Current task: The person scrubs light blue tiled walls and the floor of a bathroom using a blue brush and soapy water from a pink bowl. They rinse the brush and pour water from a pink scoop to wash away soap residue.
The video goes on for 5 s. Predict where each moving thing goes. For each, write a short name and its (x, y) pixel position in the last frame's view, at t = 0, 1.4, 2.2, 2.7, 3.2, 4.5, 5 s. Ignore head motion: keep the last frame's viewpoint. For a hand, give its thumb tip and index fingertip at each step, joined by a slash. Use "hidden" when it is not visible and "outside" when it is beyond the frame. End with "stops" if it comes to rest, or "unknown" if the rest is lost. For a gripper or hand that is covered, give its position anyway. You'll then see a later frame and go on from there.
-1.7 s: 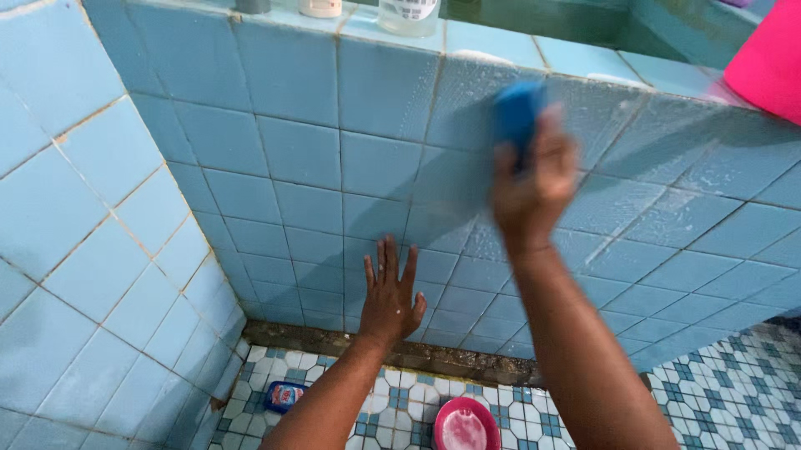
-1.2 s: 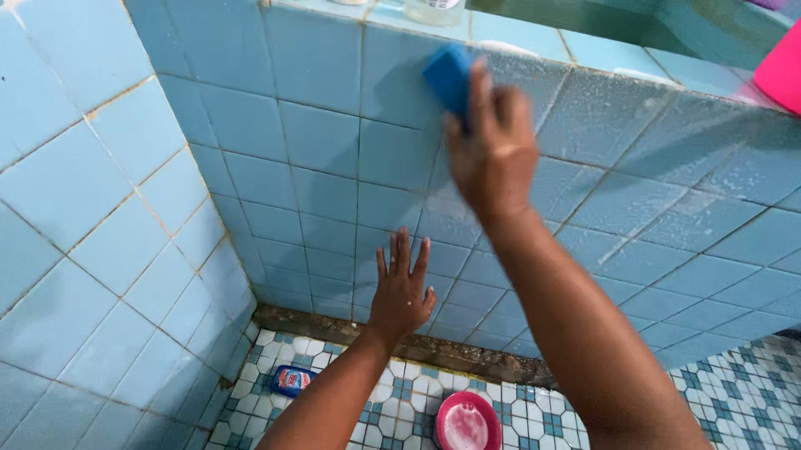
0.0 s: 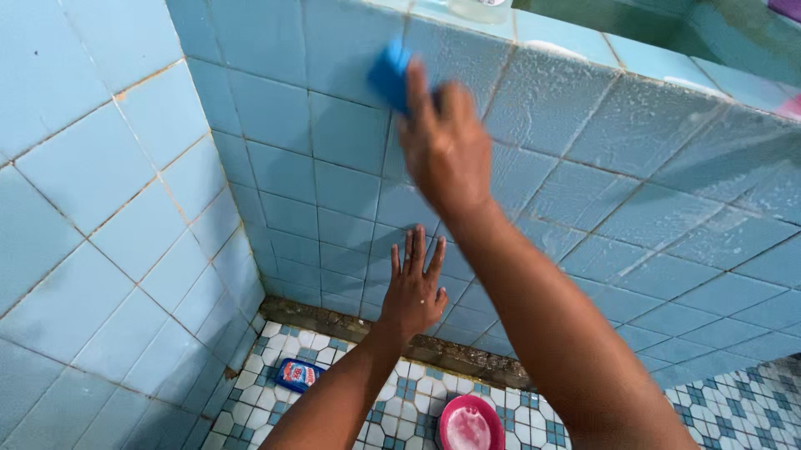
blue scrub brush: (396, 80) (627, 124) (687, 174) (448, 182) (536, 258) (478, 415) (468, 365)
left hand: (443, 288)/(439, 237) (453, 293)/(447, 241) (449, 290)/(447, 239) (456, 300)/(456, 253) (443, 302)/(444, 251) (429, 343)/(420, 315) (461, 332)/(452, 315)
right hand: (400, 118)/(415, 50) (590, 142)/(664, 128) (658, 188)/(722, 177) (442, 206)/(464, 177) (520, 272)/(557, 254) (473, 427)/(485, 419) (479, 361)/(471, 364)

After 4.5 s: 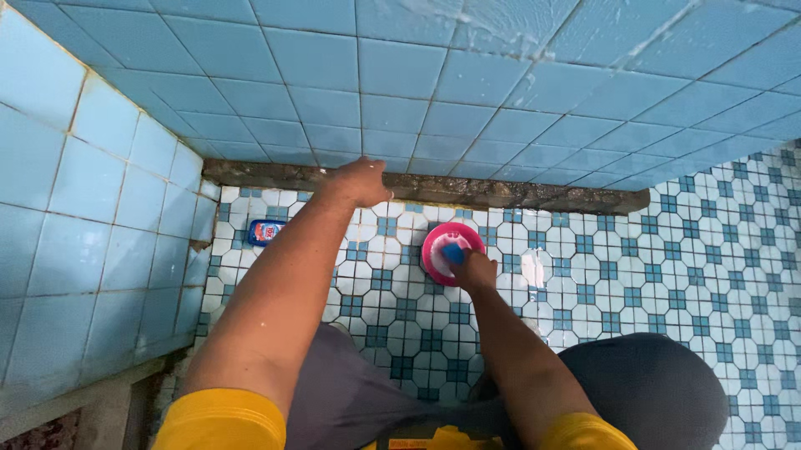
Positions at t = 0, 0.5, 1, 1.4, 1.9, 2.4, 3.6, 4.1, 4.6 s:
blue scrub brush: (454, 254) (439, 212) (414, 193) outside outside outside outside outside outside
left hand: (388, 198)/(377, 167) (421, 182)/(411, 163) (399, 183)/(393, 181) outside outside (220, 26)/outside outside outside outside
right hand: (449, 266)/(462, 256) (450, 205)/(442, 209) (420, 175)/(408, 169) (590, 51)/outside (593, 61)/(608, 42) (578, 62)/(581, 50) (576, 67)/(579, 49) (455, 61)/outside (538, 72)/(567, 25)

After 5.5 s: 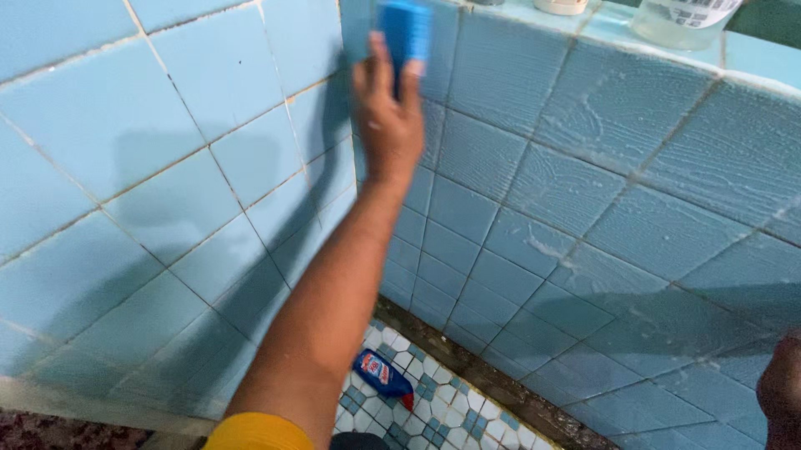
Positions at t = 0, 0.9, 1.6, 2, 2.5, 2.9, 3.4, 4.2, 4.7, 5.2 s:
blue scrub brush: (403, 37) (450, 47) (439, 44) (421, 124) (405, 153) (581, 102) (677, 79) (708, 259) outside outside
left hand: (416, 63)/(373, 25) (466, 78)/(418, 42) (450, 85)/(413, 43) (433, 140)/(400, 107) (418, 154)/(386, 134) (574, 146)/(557, 91) (644, 129)/(673, 66) (678, 273)/(754, 253) (791, 245)/outside outside
right hand: (759, 331)/(765, 320) (775, 337)/outside outside outside outside (798, 349)/outside (784, 350)/outside (680, 343)/(693, 297) (668, 351)/(670, 316) (706, 362)/(709, 350)

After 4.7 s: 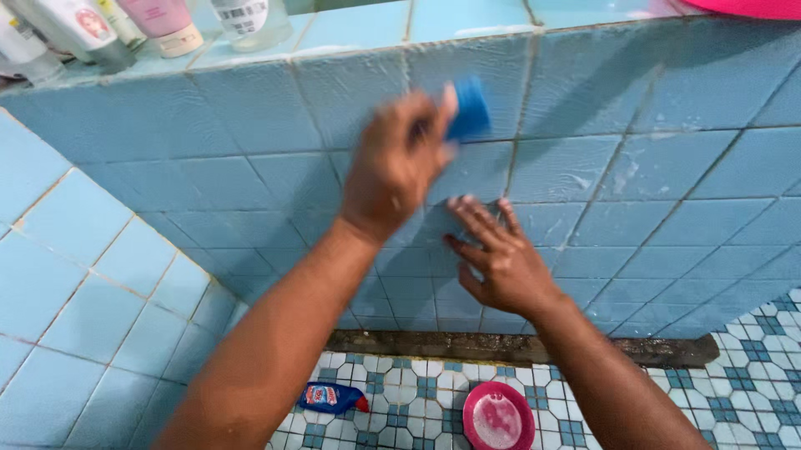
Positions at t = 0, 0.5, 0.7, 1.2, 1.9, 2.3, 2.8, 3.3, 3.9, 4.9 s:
blue scrub brush: (461, 111) (471, 25) (500, 174) (547, 106) (435, 269) (442, 300) (496, 386) (493, 360) (496, 164) (529, 255)
left hand: (447, 155)/(446, 103) (462, 88)/(460, 24) (488, 199)/(512, 156) (522, 144)/(548, 90) (446, 288)/(441, 232) (416, 337)/(412, 287) (394, 355)/(384, 336) (404, 337)/(400, 308) (389, 298)/(388, 257) (388, 301)/(387, 258)
right hand: (461, 268)/(447, 240) (487, 261)/(483, 251) (536, 224)/(543, 220) (533, 240)/(535, 232) (454, 286)/(440, 249) (453, 324)/(457, 298) (497, 404)/(510, 390) (490, 371)/(503, 360) (515, 188)/(511, 154) (559, 260)/(531, 245)

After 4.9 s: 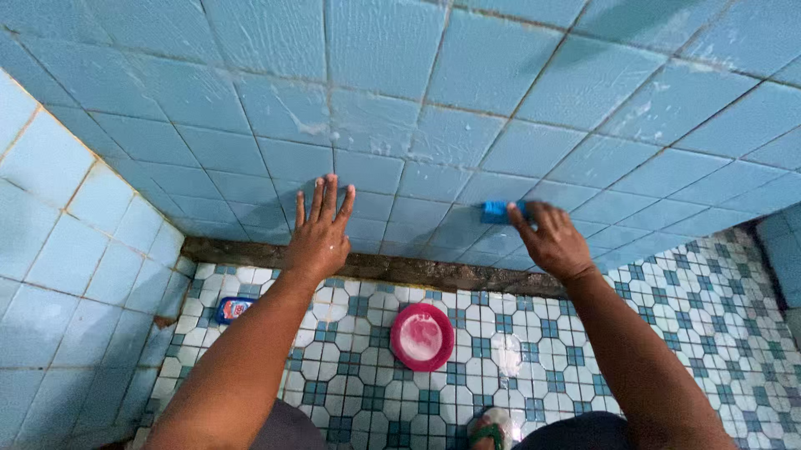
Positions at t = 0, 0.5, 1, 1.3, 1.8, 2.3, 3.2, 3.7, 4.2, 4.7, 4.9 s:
blue scrub brush: (503, 212) (459, 189) (494, 121) (410, 188) (389, 198) (400, 102) (349, 199) (375, 114) outside (424, 225) (401, 266)
left hand: (341, 235)/(350, 187) (343, 238)/(353, 189) (340, 237)/(351, 189) (341, 236)/(348, 188) (336, 234)/(351, 186) (327, 223)/(330, 179) (323, 223)/(310, 175) (323, 221)/(312, 175) (326, 227)/(311, 177) (327, 229)/(317, 176) (333, 230)/(320, 176)
right hand: (529, 222)/(511, 202) (477, 202)/(466, 178) (505, 157)/(522, 122) (433, 200)/(417, 176) (418, 211)/(389, 189) (421, 138)/(419, 97) (374, 213)/(344, 186) (402, 137)/(385, 107) (544, 32)/outside (445, 244)/(431, 217) (409, 286)/(410, 258)

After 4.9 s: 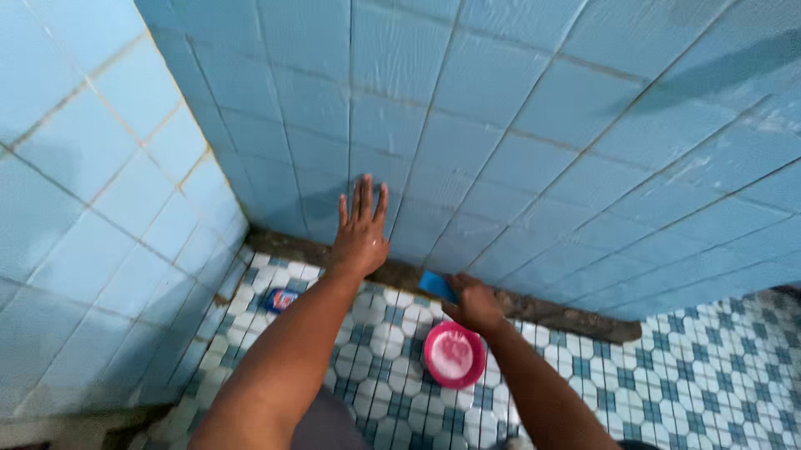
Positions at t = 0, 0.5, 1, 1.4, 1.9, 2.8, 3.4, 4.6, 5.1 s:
blue scrub brush: (438, 286) (457, 343) (459, 353) (439, 276) (361, 147) (372, 55) (439, 73) (281, 156) (295, 133)
left hand: (382, 241)/(381, 189) (381, 235)/(379, 182) (378, 235)/(383, 188) (375, 228)/(376, 189) (330, 196)/(305, 165) (326, 194)/(299, 168) (348, 194)/(319, 165) (258, 148)/(237, 165) (290, 134)/(246, 131)
right hand: (443, 306)/(447, 279) (455, 356)/(467, 346) (457, 370)/(469, 358) (437, 290)/(449, 271) (386, 168)/(364, 143) (395, 99)/(380, 58) (448, 119)/(455, 76) (479, 204)/(483, 165) (493, 193)/(498, 158)

